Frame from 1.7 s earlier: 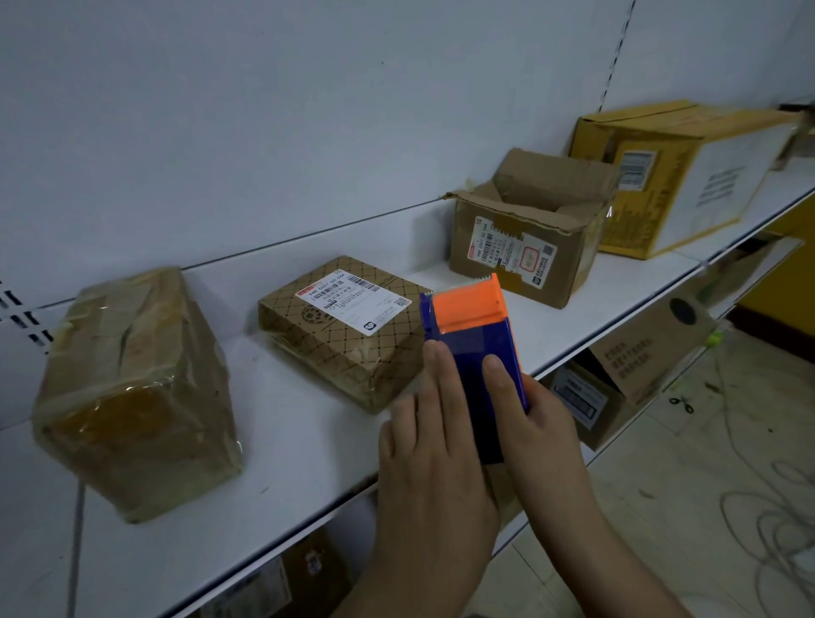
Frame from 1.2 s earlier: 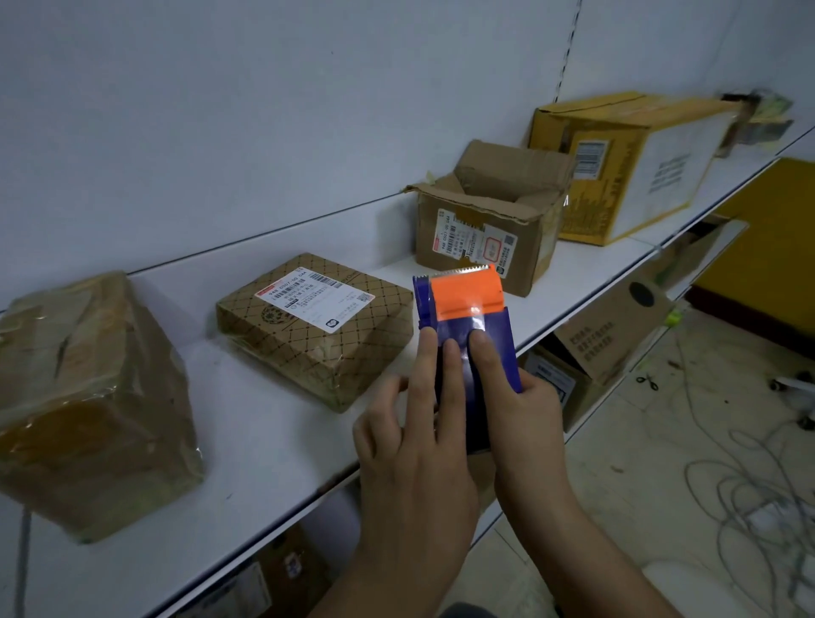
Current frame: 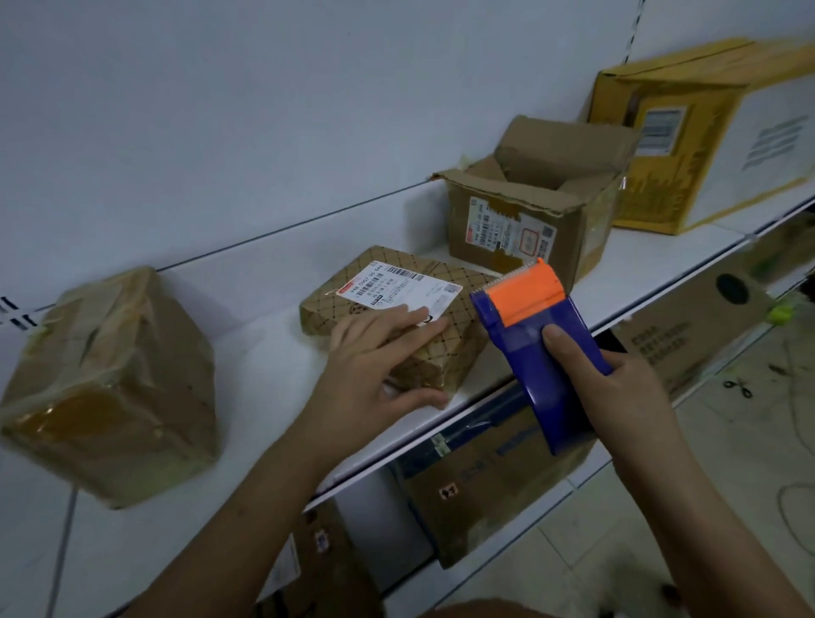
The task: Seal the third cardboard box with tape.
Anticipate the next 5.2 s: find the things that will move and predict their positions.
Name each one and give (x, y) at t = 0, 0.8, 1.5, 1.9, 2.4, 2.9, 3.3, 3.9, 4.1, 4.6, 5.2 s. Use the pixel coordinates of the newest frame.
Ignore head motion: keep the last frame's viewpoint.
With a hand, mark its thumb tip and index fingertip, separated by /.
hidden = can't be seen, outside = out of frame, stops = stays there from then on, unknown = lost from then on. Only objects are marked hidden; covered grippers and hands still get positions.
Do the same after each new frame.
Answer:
blue and orange tape dispenser: (542, 349) (668, 337) (573, 258) (559, 263) (532, 262) (498, 224) (492, 228) (496, 239) (495, 233) (485, 251) (474, 247)
diamond-patterned cardboard box: (397, 319) (420, 249) (407, 232) (367, 276) (367, 276) (367, 276) (367, 276) (367, 276) (367, 276) (375, 262) (386, 249)
left hand: (447, 395)/(441, 316) (431, 225)/(391, 151) (472, 252)/(376, 165) (555, 277)/(507, 197) (348, 194)/(350, 180) (258, 189)/(263, 188) (283, 211)/(290, 210) (215, 174)/(221, 140) (359, 200)/(378, 176) (317, 233)/(349, 207) (369, 169)/(395, 161)
right hand: (549, 328)/(544, 371) (702, 307)/(647, 370) (557, 215)/(594, 299) (565, 241)/(581, 301) (553, 228)/(535, 293) (554, 200)/(526, 249) (464, 189)/(518, 245) (464, 196)/(513, 250) (472, 202)/(512, 249) (471, 238)/(478, 270) (469, 228)/(497, 262)

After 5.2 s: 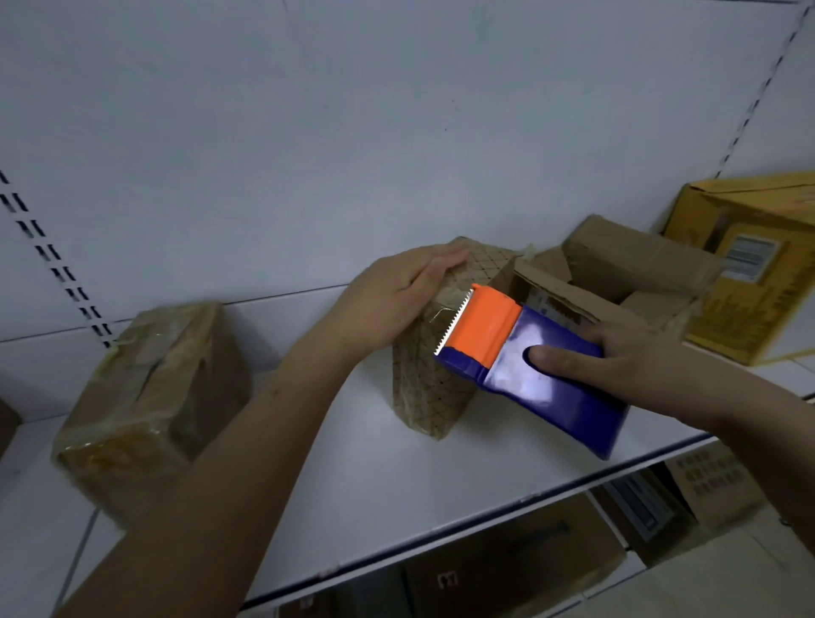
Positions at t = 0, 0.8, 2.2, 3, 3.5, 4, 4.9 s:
blue and orange tape dispenser: (531, 364) (613, 374) (548, 399) (544, 410) (542, 414) (536, 421) (569, 439)
diamond-patterned cardboard box: (439, 334) (467, 340) (452, 344) (463, 307) (464, 325) (460, 328) (462, 408)
left hand: (440, 260)/(466, 252) (536, 273)/(503, 230) (481, 200)/(460, 247) (475, 274)/(484, 285) (476, 315)/(490, 284) (468, 312)/(472, 283) (431, 378)/(433, 341)
right hand: (530, 350)/(552, 382) (616, 365)/(638, 398) (528, 375)/(601, 414) (535, 391)/(571, 439) (536, 400)/(565, 433) (531, 412)/(566, 434) (558, 484)/(598, 482)

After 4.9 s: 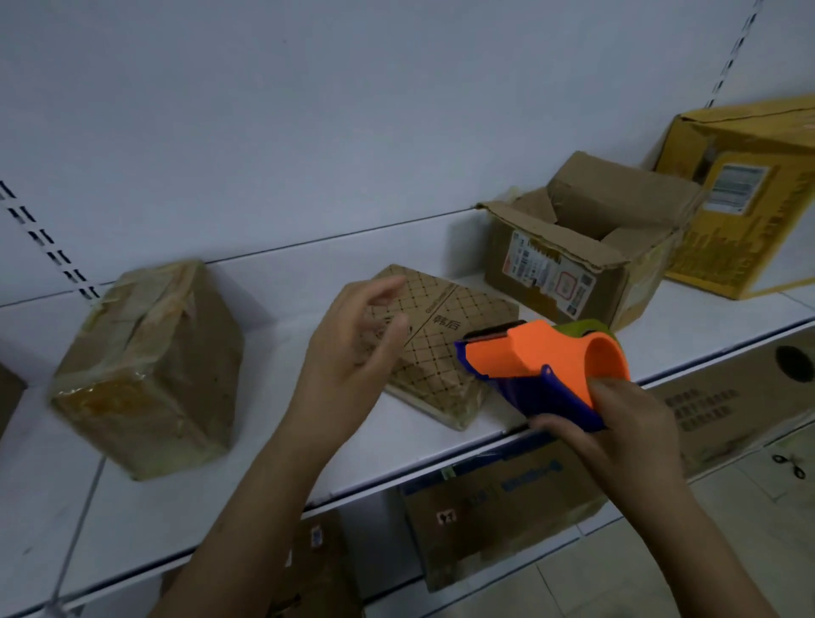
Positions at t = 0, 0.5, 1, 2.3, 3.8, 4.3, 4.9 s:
blue and orange tape dispenser: (545, 370) (559, 391) (567, 397) (617, 360) (628, 443) (643, 526) (607, 607)
diamond-patterned cardboard box: (436, 342) (426, 324) (426, 324) (426, 324) (443, 359) (479, 364) (497, 368)
left hand: (404, 314)/(406, 280) (489, 420)/(509, 360) (480, 395)/(506, 377) (546, 398)/(564, 342) (488, 453)/(471, 350) (502, 418)/(503, 374) (573, 617)/(596, 516)
right hand: (532, 410)/(573, 408) (545, 415)/(576, 388) (553, 423)/(577, 398) (592, 389)/(610, 400) (656, 422)/(636, 453) (680, 526)/(650, 560) (633, 617)/outside

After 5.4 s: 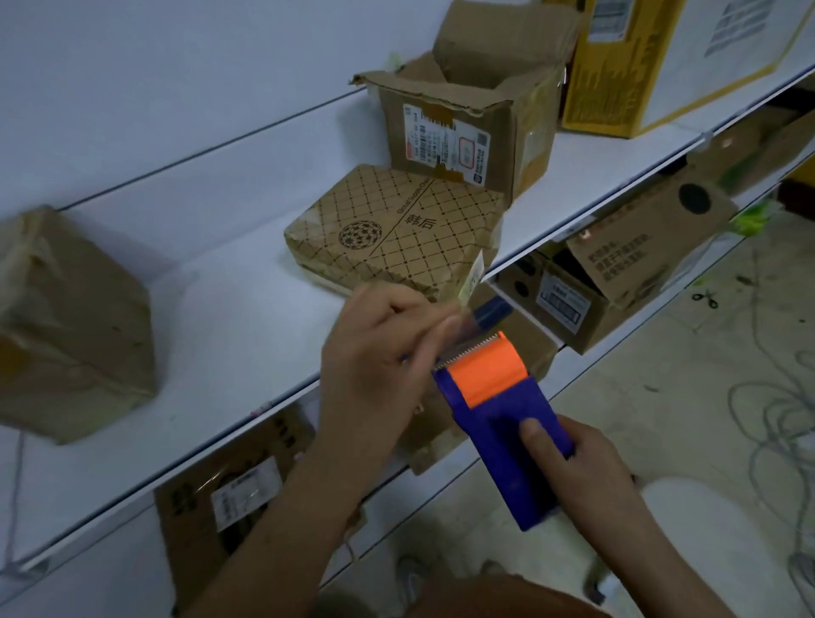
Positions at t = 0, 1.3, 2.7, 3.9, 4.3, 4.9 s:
blue and orange tape dispenser: (503, 420) (490, 423) (479, 387) (484, 405) (478, 405) (507, 395)
diamond-patterned cardboard box: (395, 240) (395, 240) (392, 233) (381, 218) (373, 204) (361, 175)
left hand: (445, 322)/(446, 304) (462, 320)/(490, 311) (458, 284)/(482, 213) (436, 302)/(450, 295) (423, 267)/(433, 268) (418, 191)/(432, 186)
right hand: (509, 395)/(530, 457) (491, 422)/(510, 462) (473, 362)/(499, 412) (485, 382)/(524, 430) (478, 382)/(514, 430) (509, 369)/(551, 421)

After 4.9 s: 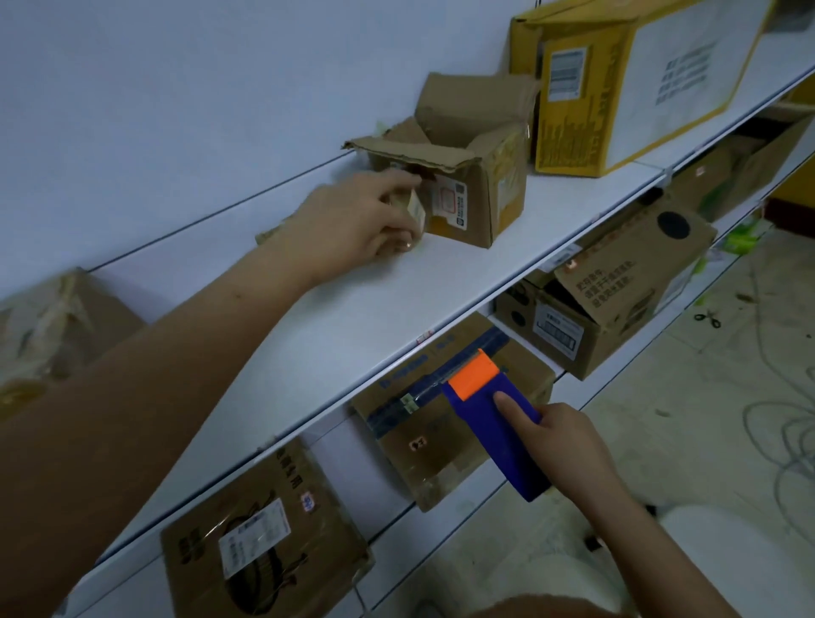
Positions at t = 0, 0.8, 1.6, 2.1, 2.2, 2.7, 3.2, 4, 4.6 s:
blue and orange tape dispenser: (497, 418) (480, 306) (404, 276) (422, 270) (430, 272) (422, 259) (406, 268) (224, 323) (177, 324)
diamond-patterned cardboard box: (350, 227) (313, 193) (278, 252) (299, 231) (269, 232) (297, 305) (191, 337) outside outside
heavily taped cardboard box: (61, 331) (61, 331) (61, 331) (61, 331) (61, 331) (61, 331) (61, 331) outside outside
left hand: (402, 237)/(415, 231) (364, 146)/(367, 141) (287, 151)/(267, 107) (299, 178)/(240, 135) (217, 166)/(192, 177) (291, 285)/(264, 245) (266, 356)/(218, 324) (45, 515)/outside outside
right hand: (497, 393)/(540, 442) (489, 277)/(506, 334) (407, 247)/(430, 309) (432, 243)/(440, 304) (439, 241)/(445, 301) (435, 229)/(438, 283) (410, 238)/(424, 297) (223, 298)/(266, 345) (168, 299)/(214, 343)

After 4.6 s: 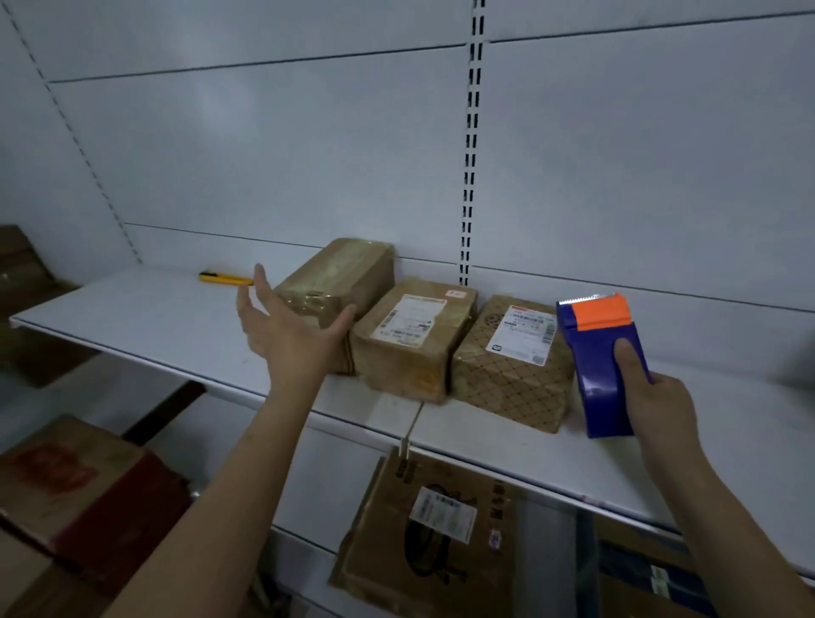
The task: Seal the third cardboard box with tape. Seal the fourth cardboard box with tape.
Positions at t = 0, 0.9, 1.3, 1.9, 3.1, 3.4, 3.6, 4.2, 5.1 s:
blue and orange tape dispenser: (604, 362) (591, 350) (589, 347) (598, 358) (665, 351) outside outside outside outside
heavily taped cardboard box: (414, 338) (414, 338) (414, 338) (413, 328) (372, 327) (372, 327) hidden hidden hidden
plain brown box with white labels: (336, 293) (295, 302) (313, 299) (313, 306) (313, 306) (313, 306) hidden hidden hidden
left hand: (350, 308)/(262, 271) (320, 323)/(294, 292) (320, 311)/(307, 294) (445, 366)/(400, 329) (569, 380)/(548, 325) outside outside outside outside
right hand: (619, 343)/(613, 394) (608, 334)/(598, 378) (602, 328)/(591, 376) (612, 337)/(599, 384) (690, 337)/(687, 397) outside outside outside outside

